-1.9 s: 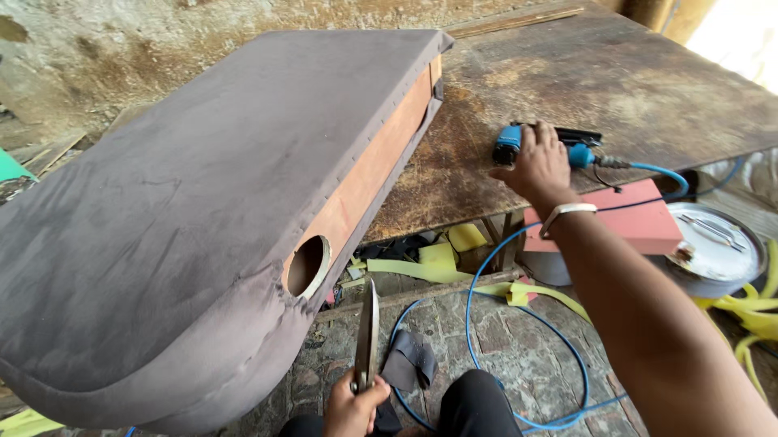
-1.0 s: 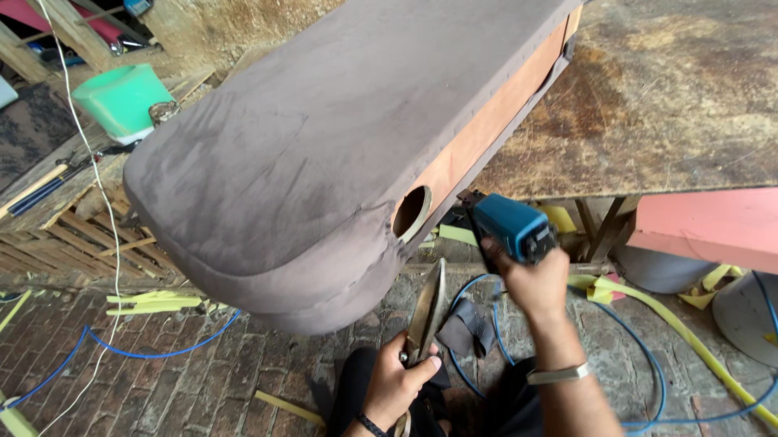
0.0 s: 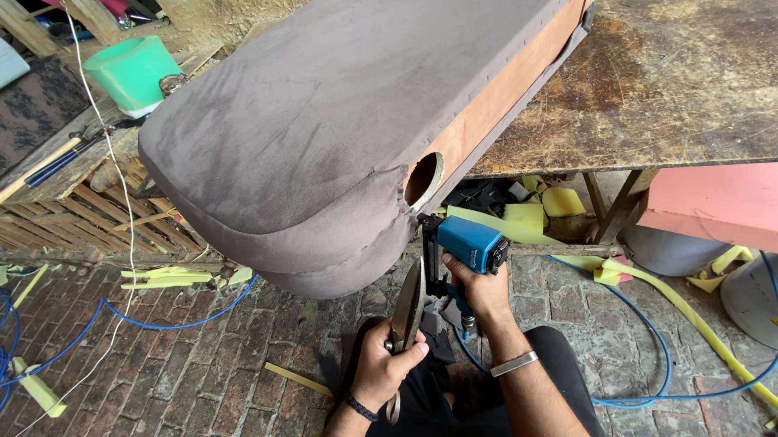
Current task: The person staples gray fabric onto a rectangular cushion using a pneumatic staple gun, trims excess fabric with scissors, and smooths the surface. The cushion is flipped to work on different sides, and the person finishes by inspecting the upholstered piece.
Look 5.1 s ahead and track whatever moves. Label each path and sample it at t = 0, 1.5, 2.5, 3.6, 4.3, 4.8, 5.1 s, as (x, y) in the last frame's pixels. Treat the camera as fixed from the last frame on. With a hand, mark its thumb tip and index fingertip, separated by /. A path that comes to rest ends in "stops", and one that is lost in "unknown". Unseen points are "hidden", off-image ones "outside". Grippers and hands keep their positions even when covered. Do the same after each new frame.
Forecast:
gray upholstered cushion: (359, 125) (359, 125) (359, 125) (355, 98) (404, 102) (407, 105) (404, 94)
blue pneumatic staple gun: (464, 259) (607, 163) outside stops
brass-handled scissors: (404, 334) (431, 303) (495, 231) (378, 74) (299, 110) (533, 31) (504, 53)
left hand: (423, 345)/(417, 342) (457, 325)/(451, 322) (509, 243)/(505, 247) (371, 225)/(353, 198) (145, 179)/(150, 169) (367, 156)/(364, 146) (331, 146)/(338, 137)
right hand: (446, 259)/(452, 259) (595, 184)/(619, 154) (506, 266)/(489, 249) (397, 99)/(400, 105) (305, 132)/(314, 135) (545, 63)/(528, 64) (512, 92)/(505, 91)

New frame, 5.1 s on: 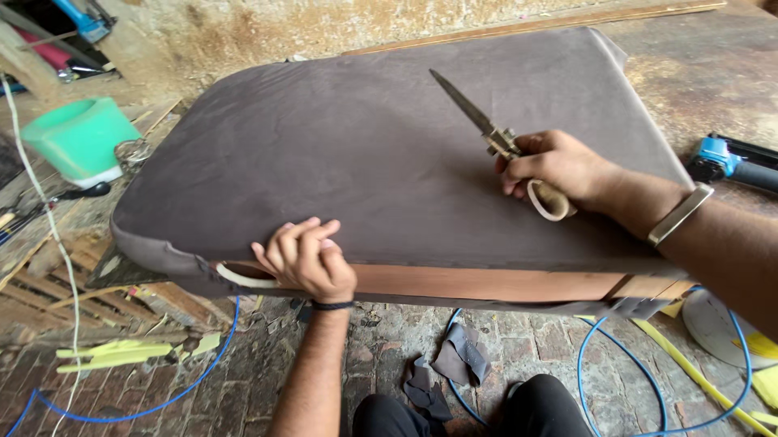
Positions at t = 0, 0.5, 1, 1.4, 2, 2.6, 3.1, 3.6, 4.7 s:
gray upholstered cushion: (401, 176) (444, 178) (440, 166) (447, 166) (417, 161) (391, 153) (398, 158) (383, 164) (375, 156)
blue pneumatic staple gun: (742, 166) (742, 166) (742, 166) (742, 166) (742, 166) (742, 166) (742, 166) (742, 166) (571, 289)
brass-handled scissors: (503, 144) (375, 186) (335, 143) stops
left hand: (329, 235)/(335, 223) (311, 151)/(300, 137) (541, 321)/(524, 298) (528, 330)/(520, 317) (309, 277)/(296, 255) (470, 202)/(453, 160) (543, 218)/(559, 158) (549, 231)/(557, 211) (568, 211)/(564, 186)
right hand: (508, 174)/(499, 171) (369, 206)/(383, 211) (514, 115)/(531, 110) (569, 87)/(608, 62) (551, 130)/(607, 113) (577, 223)/(541, 220) (568, 218)/(572, 223) (656, 194)/(672, 173) (576, 320)/(578, 266)

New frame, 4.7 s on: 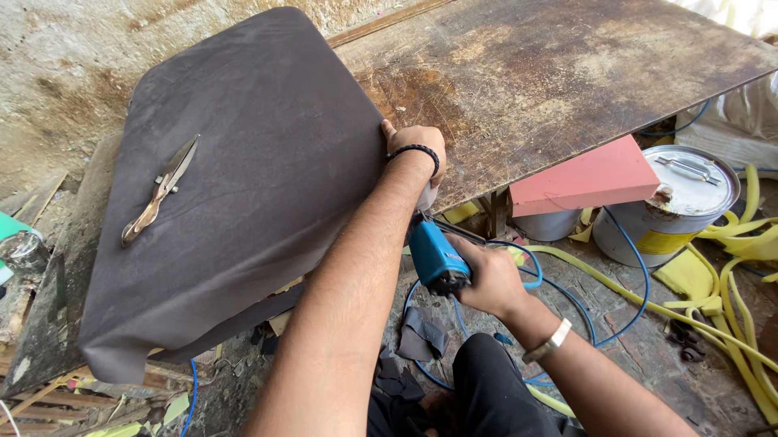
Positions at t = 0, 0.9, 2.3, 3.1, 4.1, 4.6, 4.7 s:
gray upholstered cushion: (243, 188) (249, 179) (287, 198) (278, 197) (284, 169) stops
blue pneumatic staple gun: (447, 255) (431, 276) (292, 368) (320, 338) (386, 280) (425, 253) (430, 251)
left hand: (433, 186)/(429, 164) (180, 296)/(127, 293) (248, 316)/(242, 312) (276, 244)/(284, 210) (358, 211)/(374, 175) (375, 200)/(393, 157) (379, 196)/(396, 156)
right hand: (458, 281)/(447, 234) (435, 302)/(437, 277) (330, 374)/(299, 337) (349, 357)/(329, 313) (407, 307)/(394, 269) (414, 279)/(429, 272) (421, 278)/(436, 272)

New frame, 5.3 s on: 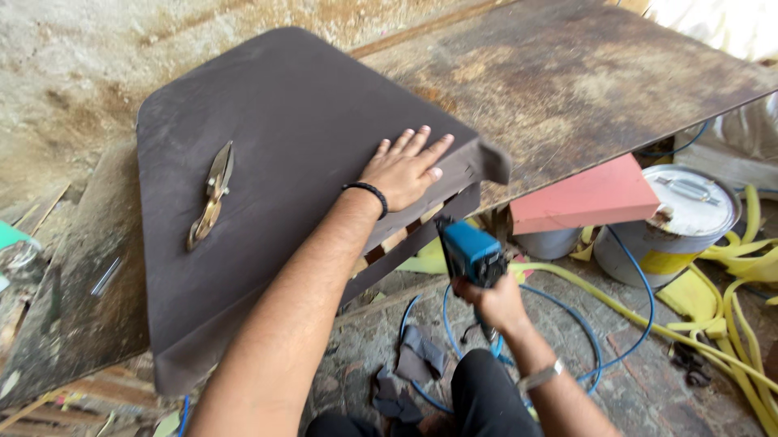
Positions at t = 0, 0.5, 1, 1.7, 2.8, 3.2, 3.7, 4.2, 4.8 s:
gray upholstered cushion: (286, 188) (270, 200) (248, 196) (251, 191) (242, 201) (253, 187) (314, 182) (320, 174) (301, 168)
blue pneumatic staple gun: (474, 261) (510, 291) (426, 313) (429, 271) (446, 317) (397, 294) (516, 202) (546, 306) (477, 326)
left hand: (439, 170)/(450, 135) (467, 170)/(456, 163) (366, 227)/(371, 174) (363, 224)/(362, 177) (273, 252)/(273, 238) (60, 301)/(63, 303) (310, 314)/(272, 309) (420, 278)/(417, 275) (409, 258)/(386, 254)
right hand: (457, 284)/(460, 274) (493, 308)/(489, 281) (420, 316)/(399, 296) (425, 266)/(398, 262) (437, 318)/(419, 303) (380, 320)/(377, 297) (493, 226)/(495, 210) (522, 346)/(534, 333) (496, 365)/(469, 288)

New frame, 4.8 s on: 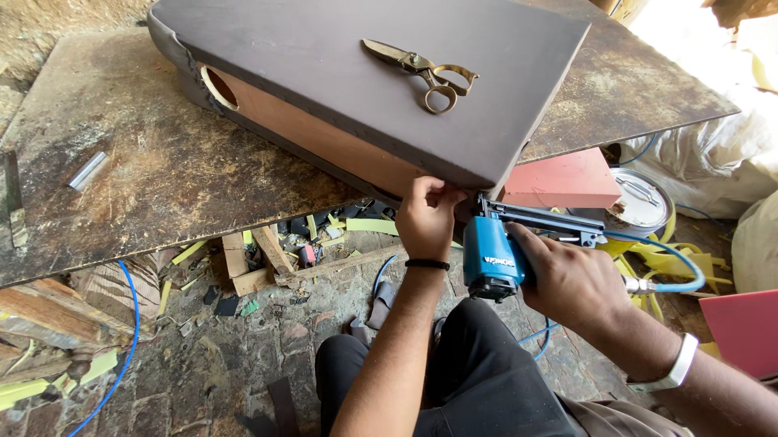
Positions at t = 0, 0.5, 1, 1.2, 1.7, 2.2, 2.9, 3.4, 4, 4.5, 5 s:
gray upholstered cushion: (377, 79) (377, 79) (377, 79) (377, 79) (377, 79) (377, 79) (377, 79) (377, 79) (377, 79) (393, 82) (381, 99)
blue pneumatic staple gun: (517, 251) (506, 247) (513, 271) (519, 272) (529, 281) (503, 267) (485, 252) (495, 251) (462, 343) (455, 359) (467, 353)
left hand: (456, 189)/(437, 183) (452, 217)/(448, 213) (447, 220)/(439, 219) (479, 224)/(465, 217) (477, 214)/(465, 218) (463, 207)/(444, 209) (427, 225)/(417, 225) (431, 236)/(422, 237) (418, 254)/(409, 254) (487, 170)/(478, 132) (386, 192)/(381, 169)
right hand: (530, 284)/(514, 219) (518, 275)/(512, 230) (531, 312)/(513, 246) (538, 314)/(520, 247) (543, 319)/(525, 251) (517, 292)/(507, 240) (497, 273)/(496, 239) (501, 281)/(503, 231) (469, 363)/(460, 322) (462, 376)/(450, 343) (478, 373)/(464, 335)

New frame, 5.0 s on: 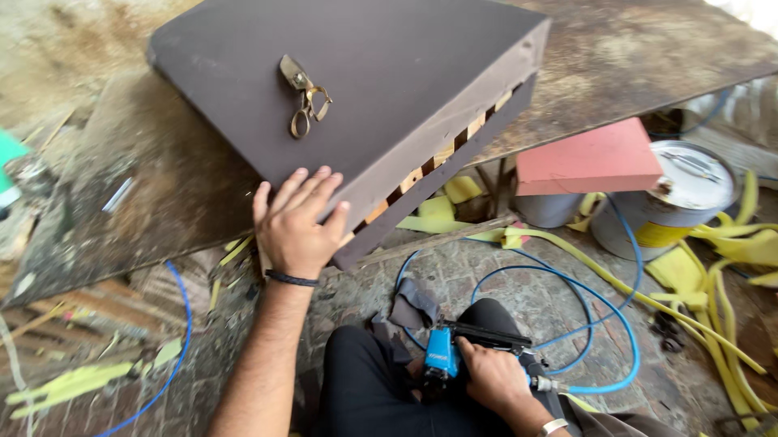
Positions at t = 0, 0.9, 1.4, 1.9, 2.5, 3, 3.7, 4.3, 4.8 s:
gray upholstered cushion: (353, 103) (339, 114) (334, 114) (329, 106) (320, 109) (311, 114) (319, 109) (319, 109) (323, 82)
blue pneumatic staple gun: (464, 356) (348, 258) (383, 237) (415, 212) (454, 185) (490, 173) (540, 79) (546, 85) (546, 85)
brass-handled scissors: (304, 93) (304, 93) (304, 93) (304, 93) (304, 93) (304, 93) (265, 35) (247, 53) (200, 85)
left hand: (341, 201)/(335, 178) (251, 210)/(256, 194) (248, 211)/(253, 197) (244, 213)/(248, 198) (236, 214)/(242, 200) (230, 219)/(235, 203) (283, 128)/(258, 102) (304, 151)/(289, 128) (258, 176)/(252, 162)
right hand: (475, 376)/(462, 336) (371, 282)/(356, 244) (406, 257)/(392, 217) (432, 239)/(422, 202) (447, 212)/(455, 201) (477, 192)/(476, 176) (542, 109)/(553, 100) (359, 126)/(361, 96) (258, 157)/(255, 132)

